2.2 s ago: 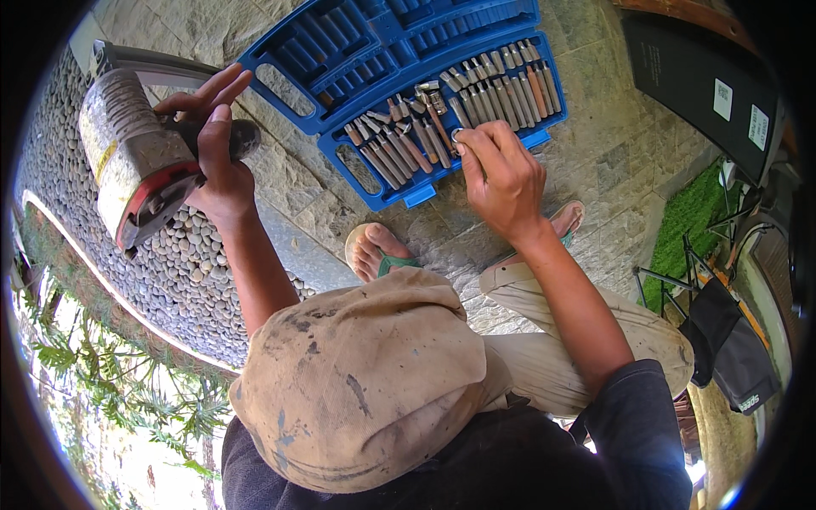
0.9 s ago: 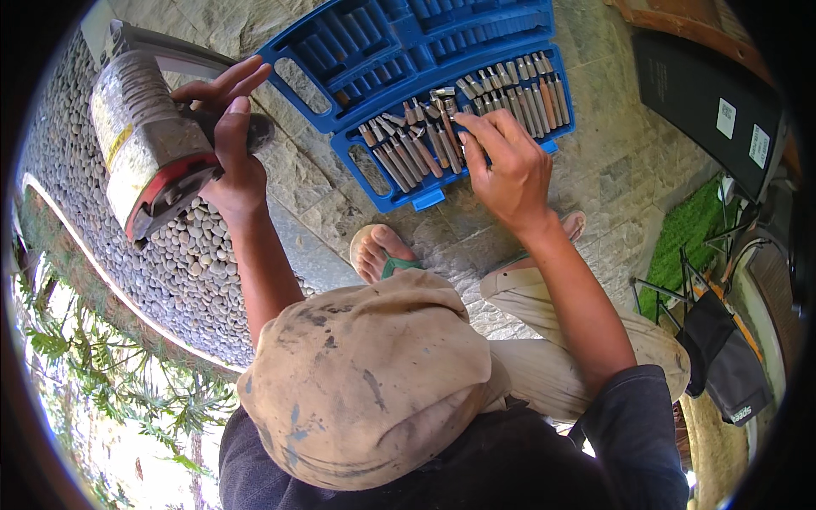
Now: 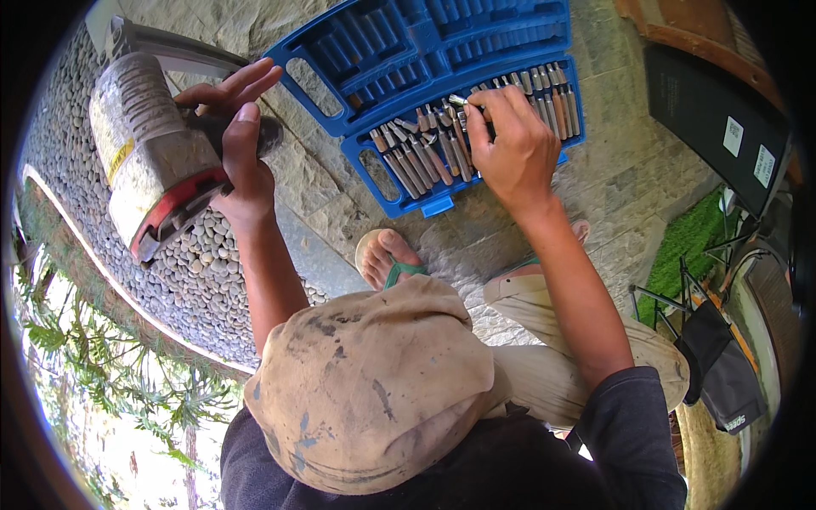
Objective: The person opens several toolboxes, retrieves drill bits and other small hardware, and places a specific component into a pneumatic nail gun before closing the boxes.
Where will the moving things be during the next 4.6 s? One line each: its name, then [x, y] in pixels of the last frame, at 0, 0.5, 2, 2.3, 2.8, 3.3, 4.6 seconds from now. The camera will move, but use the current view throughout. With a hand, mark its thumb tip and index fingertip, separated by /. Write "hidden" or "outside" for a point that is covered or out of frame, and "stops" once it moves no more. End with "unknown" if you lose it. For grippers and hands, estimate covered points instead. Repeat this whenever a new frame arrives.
silver pneumatic nail gun: [153, 138] [157, 139] [163, 156] [199, 153] [182, 170] [174, 176] [180, 174]
left hand: [241, 106]/[216, 80] [239, 110]/[217, 87] [244, 132]/[219, 83] [288, 117]/[235, 77] [269, 133]/[223, 78] [265, 133]/[224, 78] [268, 135]/[229, 83]
right hand: [475, 109]/[481, 105] [476, 120]/[483, 118] [576, 72]/[569, 60] [579, 83]/[574, 66] [577, 93]/[577, 77] [569, 101]/[574, 84] [569, 112]/[576, 96]

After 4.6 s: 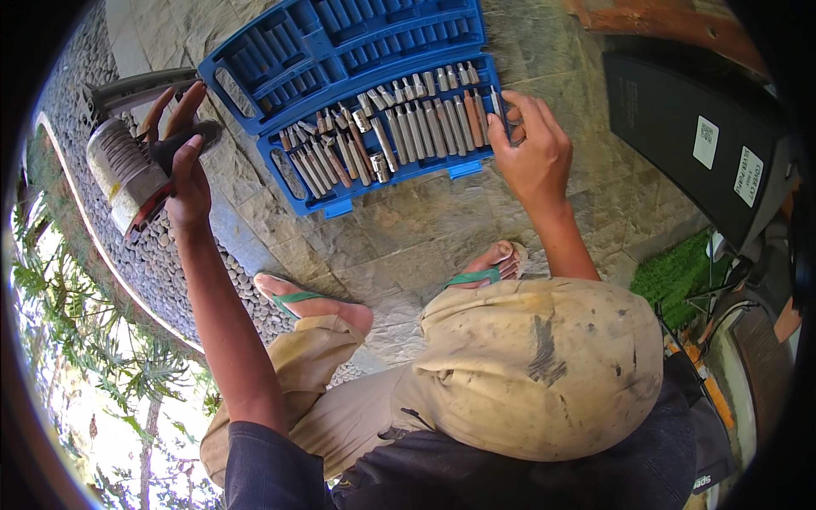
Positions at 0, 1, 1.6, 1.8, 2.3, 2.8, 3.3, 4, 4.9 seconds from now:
silver pneumatic nail gun: [133, 163] [219, 134] [227, 122] [228, 121] [221, 115] [226, 112] [226, 101] [226, 102] [239, 88]
long steel driver bit: [498, 111] [81, 128] [83, 170] [83, 179] [83, 208] [85, 209] [85, 197] [76, 125] [68, 140]
left hand: [193, 136]/[175, 92] [234, 127]/[213, 89] [242, 138]/[223, 86] [246, 142]/[223, 88] [247, 140]/[207, 88] [259, 137]/[200, 86] [260, 130]/[206, 78] [265, 126]/[206, 84] [274, 121]/[206, 78]
right hand: [497, 118]/[506, 101] [118, 89]/[111, 80] [105, 128]/[101, 114] [107, 133]/[96, 127] [115, 157]/[89, 175] [107, 159]/[90, 175] [111, 152]/[95, 161] [98, 96]/[90, 83] [89, 122]/[85, 108]

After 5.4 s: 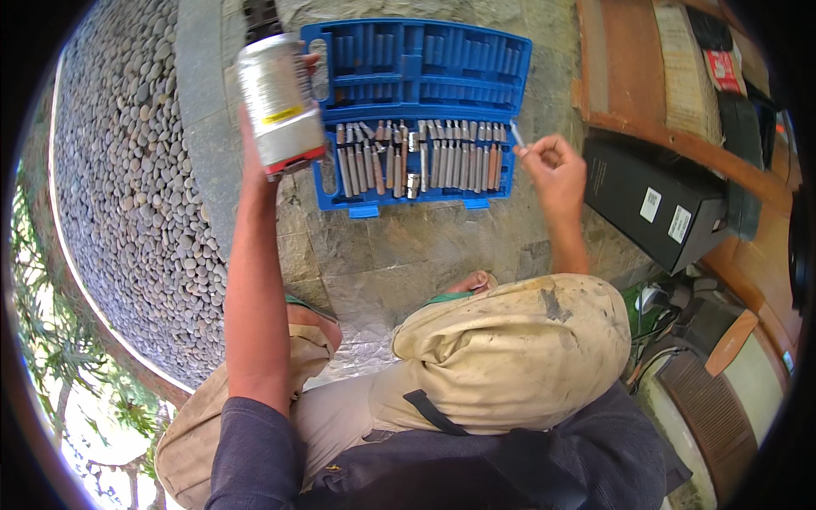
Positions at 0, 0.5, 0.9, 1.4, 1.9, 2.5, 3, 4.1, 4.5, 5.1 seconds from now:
silver pneumatic nail gun: [277, 87] [243, 100] [217, 112] [212, 114] [212, 115] [215, 112] [220, 110] [275, 87] [284, 80] [285, 77]
long steel driver bit: [518, 136] [502, 159] stops
short steel driver bit: hidden hidden [418, 130] [418, 130] [399, 131] [399, 130] [399, 133] [366, 31] outside outside
left hand: [316, 100]/[293, 53] [300, 108]/[285, 53] [284, 113]/[270, 59] [285, 112]/[271, 61] [286, 113]/[274, 64] [291, 112]/[278, 65] [292, 113]/[282, 67] [317, 108]/[304, 71] [332, 103]/[313, 70] [342, 108]/[319, 74]
right hand: [521, 148]/[527, 152] [502, 178]/[507, 177] [459, 165]/[457, 151] [422, 140]/[420, 124] [400, 142]/[401, 123] [403, 142]/[406, 123] [400, 143]/[403, 122] [391, 23]/[366, 21] outside outside

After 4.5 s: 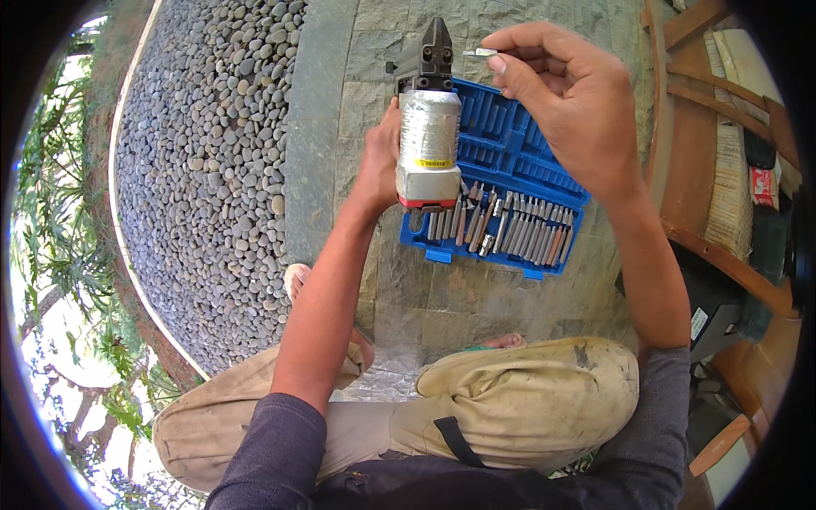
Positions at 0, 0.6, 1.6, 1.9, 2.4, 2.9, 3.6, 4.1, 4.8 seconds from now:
silver pneumatic nail gun: [430, 127] [437, 127] [384, 125] [387, 104] [337, 67] [357, 61] [371, 85] stops
blue plastic bit case: [500, 181] [500, 181] [500, 181] [500, 181] [500, 181] [500, 181] [500, 184] [512, 196] [487, 216]
short steel driver bit: [481, 52] [459, 50] [485, 195] [487, 202] hidden hidden hidden hidden hidden
left hand: [449, 156]/[436, 120] [458, 165]/[442, 126] [423, 155]/[425, 118] [405, 142]/[402, 115] [351, 85]/[318, 83] [352, 79]/[326, 66] [486, 88]/[487, 76] [494, 121]/[492, 100] [467, 271]/[483, 236]
right hand: [495, 63]/[485, 46] [474, 53]/[464, 33] [490, 204]/[493, 200] [489, 213]/[492, 209] [558, 261]/[564, 254] [548, 278]/[553, 269] stops

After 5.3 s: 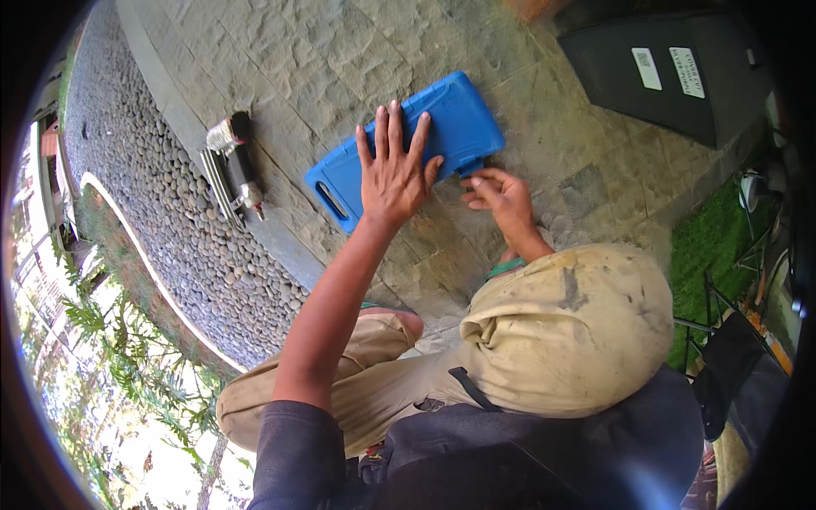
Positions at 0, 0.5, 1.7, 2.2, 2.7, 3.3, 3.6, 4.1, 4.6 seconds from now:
blue plastic bit case: [405, 150] [405, 148] [405, 144] [415, 147] [425, 139] [421, 144] [458, 167] [681, 257] hidden
left hand: [438, 158]/[422, 115] [436, 156]/[419, 113] [456, 131]/[435, 89] [365, 183]/[343, 181] [449, 209]/[379, 193] [419, 195]/[413, 191] [415, 217]/[410, 207] unknown
right hand: [476, 177]/[470, 178] [462, 166]/[463, 175] [468, 144]/[466, 161] [412, 232]/[416, 229] [467, 214]/[470, 209] [456, 177]/[461, 158] [484, 209]/[486, 160] [676, 288]/[692, 258] unknown

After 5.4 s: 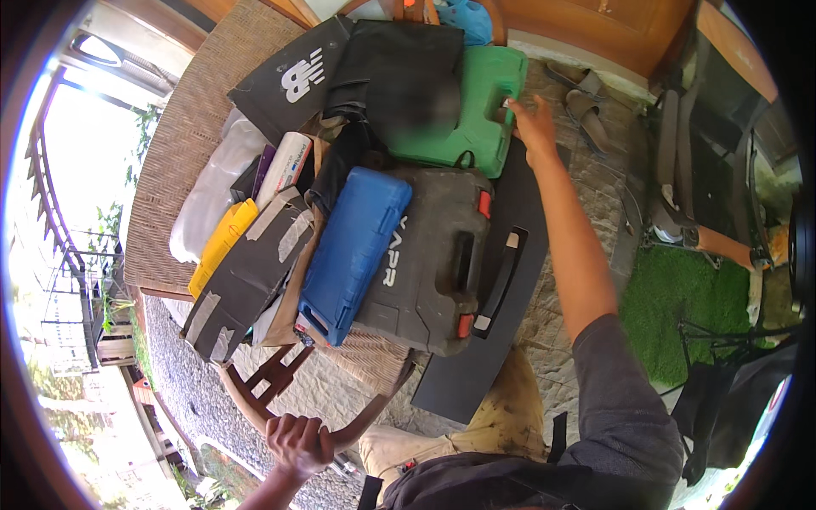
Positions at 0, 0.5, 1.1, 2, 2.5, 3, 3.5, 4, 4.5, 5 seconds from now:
green plastic tool case: [474, 112] [469, 97] [566, 267] [327, 425] [326, 398] [325, 396] [323, 398] [320, 400] [327, 400] [318, 406]
left hand: [322, 428]/[315, 433] [323, 431]/[314, 441] [328, 422]/[316, 424] [315, 441]/[318, 432] [318, 407]/[311, 412] [311, 408]/[305, 413] [313, 409]/[306, 415] [349, 377]/[337, 372] [353, 375]/[341, 371] [319, 404]/[318, 403]
right hand: [512, 106]/[530, 99] [491, 61]/[496, 65] [650, 231]/[647, 191] [338, 405]/[336, 391] [357, 382]/[354, 369] [377, 397]/[379, 389] [369, 397]/[369, 389] [325, 356]/[330, 349] [327, 350]/[331, 348] [336, 349]/[338, 342]

